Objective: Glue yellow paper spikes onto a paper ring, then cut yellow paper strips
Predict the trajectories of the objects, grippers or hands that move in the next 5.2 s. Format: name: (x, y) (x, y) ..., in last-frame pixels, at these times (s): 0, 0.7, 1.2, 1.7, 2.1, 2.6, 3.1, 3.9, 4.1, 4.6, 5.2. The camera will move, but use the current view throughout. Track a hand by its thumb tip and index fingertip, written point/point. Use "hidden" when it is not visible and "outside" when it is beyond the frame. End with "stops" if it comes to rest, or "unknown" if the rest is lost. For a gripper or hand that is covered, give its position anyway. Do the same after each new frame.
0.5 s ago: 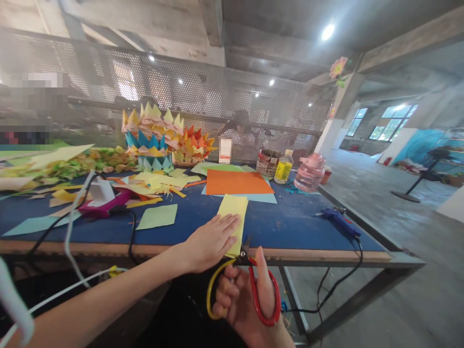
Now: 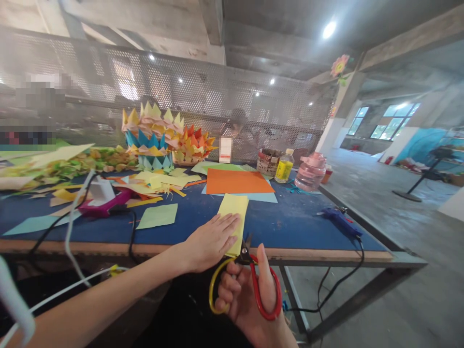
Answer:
red and yellow handled scissors: (245, 265) (249, 267) (248, 266) (247, 266) (239, 274) (229, 285) (230, 285) (228, 282) (227, 281) (227, 274) (232, 278)
stack of yellow paper strips: (233, 222) (232, 223) (233, 222) (232, 221) (230, 223) (227, 224) (228, 223) (223, 230) stops
left hand: (237, 237)/(241, 219) (231, 261)/(242, 221) (228, 260)/(241, 220) (223, 248)/(241, 219) (217, 248)/(240, 228) (220, 255)/(234, 230) (219, 246)/(235, 237) (200, 269)/(233, 237) (209, 258)/(235, 237) (211, 252)/(235, 236) (211, 255)/(236, 238)
right hand: (262, 246)/(235, 270) (263, 243)/(238, 274) (261, 242)/(235, 273) (256, 244)/(234, 272) (252, 251)/(221, 283) (241, 270)/(207, 296) (241, 270)/(207, 295) (237, 268)/(205, 293) (235, 270)/(207, 290) (237, 261)/(209, 280) (247, 266)/(216, 287)

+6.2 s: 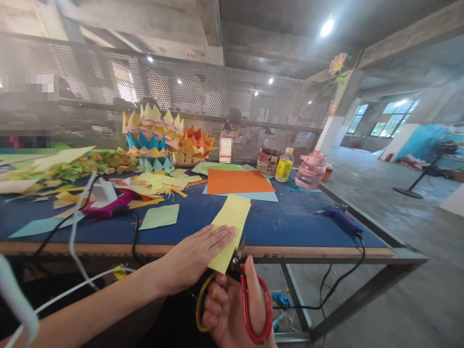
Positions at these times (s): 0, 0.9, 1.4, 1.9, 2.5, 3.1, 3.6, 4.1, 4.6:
red and yellow handled scissors: (236, 271) (239, 270) (239, 267) (242, 265) (241, 277) (238, 281) (232, 288) (233, 281) (234, 275)
stack of yellow paper strips: (228, 230) (228, 229) (228, 231) (228, 230) (224, 237) (215, 248) (207, 258) stops
left hand: (213, 253)/(237, 236) (212, 253)/(237, 237) (212, 254)/(237, 237) (212, 255)/(238, 237) (207, 272)/(234, 248) (238, 226)/(240, 218) (236, 238)/(240, 218) stops
right hand: (249, 255)/(222, 280) (254, 256)/(226, 279) (254, 253)/(228, 275) (254, 250)/(232, 272) (254, 262)/(228, 287) (249, 262)/(222, 291) (240, 271)/(213, 299) (244, 267)/(213, 292) (244, 261)/(211, 279)

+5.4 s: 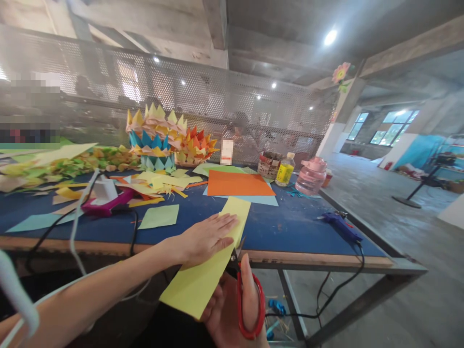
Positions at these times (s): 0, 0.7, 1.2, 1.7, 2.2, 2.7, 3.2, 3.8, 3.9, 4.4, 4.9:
red and yellow handled scissors: (235, 270) (239, 269) (237, 273) (232, 270) (233, 269) (237, 266) (234, 272) (238, 269) (240, 268) (279, 249) (279, 212)
stack of yellow paper strips: (204, 262) (205, 266) (200, 273) (193, 278) (193, 278) (194, 280) (184, 296) (188, 295) (188, 295) (204, 278) (205, 270)
left hand: (235, 240)/(239, 222) (235, 240)/(239, 222) (234, 246)/(239, 226) (229, 252)/(236, 229) (228, 251)/(236, 229) (228, 251)/(236, 230) (224, 264)/(238, 238) (225, 264)/(236, 239) (224, 264)/(235, 239) (223, 258)/(236, 238) (226, 253)/(230, 235)
right hand: (247, 254)/(220, 278) (249, 256)/(223, 276) (244, 261)/(221, 284) (238, 259)/(215, 281) (242, 253)/(217, 277) (246, 252)/(224, 274) (241, 261)/(219, 285) (245, 254)/(223, 277) (250, 256)/(228, 276) (258, 244)/(260, 249) (280, 214)/(282, 211)

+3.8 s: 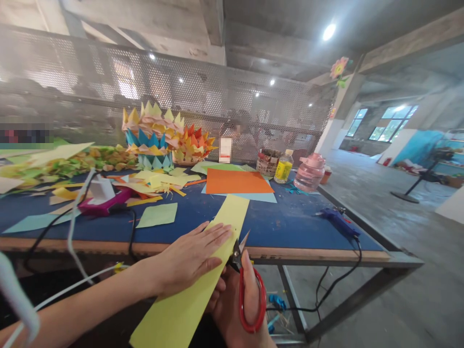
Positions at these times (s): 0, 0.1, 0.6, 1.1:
red and yellow handled scissors: (236, 265) (239, 264) (276, 245) (278, 209)
stack of yellow paper strips: (186, 291) (187, 291) (202, 274) (204, 267)
left hand: (224, 260)/(235, 235) (222, 261)/(233, 236) (222, 254)/(235, 234) (225, 250)/(229, 231)
right hand: (243, 250)/(222, 273) (248, 252)/(226, 272) (256, 240)/(258, 245) (278, 210)/(281, 208)

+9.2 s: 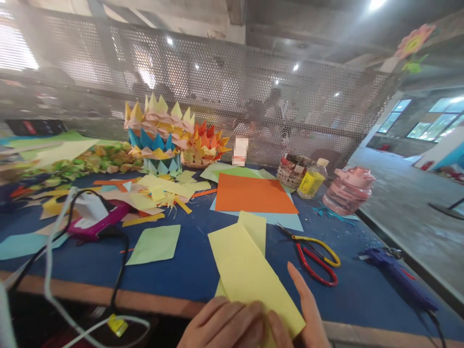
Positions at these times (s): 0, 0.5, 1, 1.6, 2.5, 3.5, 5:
stack of yellow paper strips: (252, 282) (244, 289) (250, 279) (247, 260) (250, 261) (255, 254) (250, 256)
light green paper square: (155, 244) (155, 244) (155, 244) (155, 244) (160, 242) (189, 243) (207, 246)
left hand: (244, 333)/(259, 317) (215, 274)/(203, 212) (207, 270)/(209, 268) (199, 253)/(206, 248) (152, 233)/(163, 221) (190, 235)/(194, 241) (202, 246)/(199, 246)

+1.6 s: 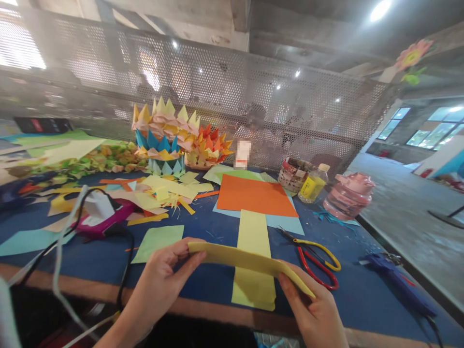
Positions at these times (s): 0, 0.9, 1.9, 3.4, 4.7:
light green paper square: (159, 242) (165, 242) (196, 243) (212, 246) (209, 255)
left hand: (204, 253)/(211, 249) (158, 232)/(168, 222) (196, 235)/(199, 241) (207, 246)/(204, 246) (217, 254)/(217, 250)

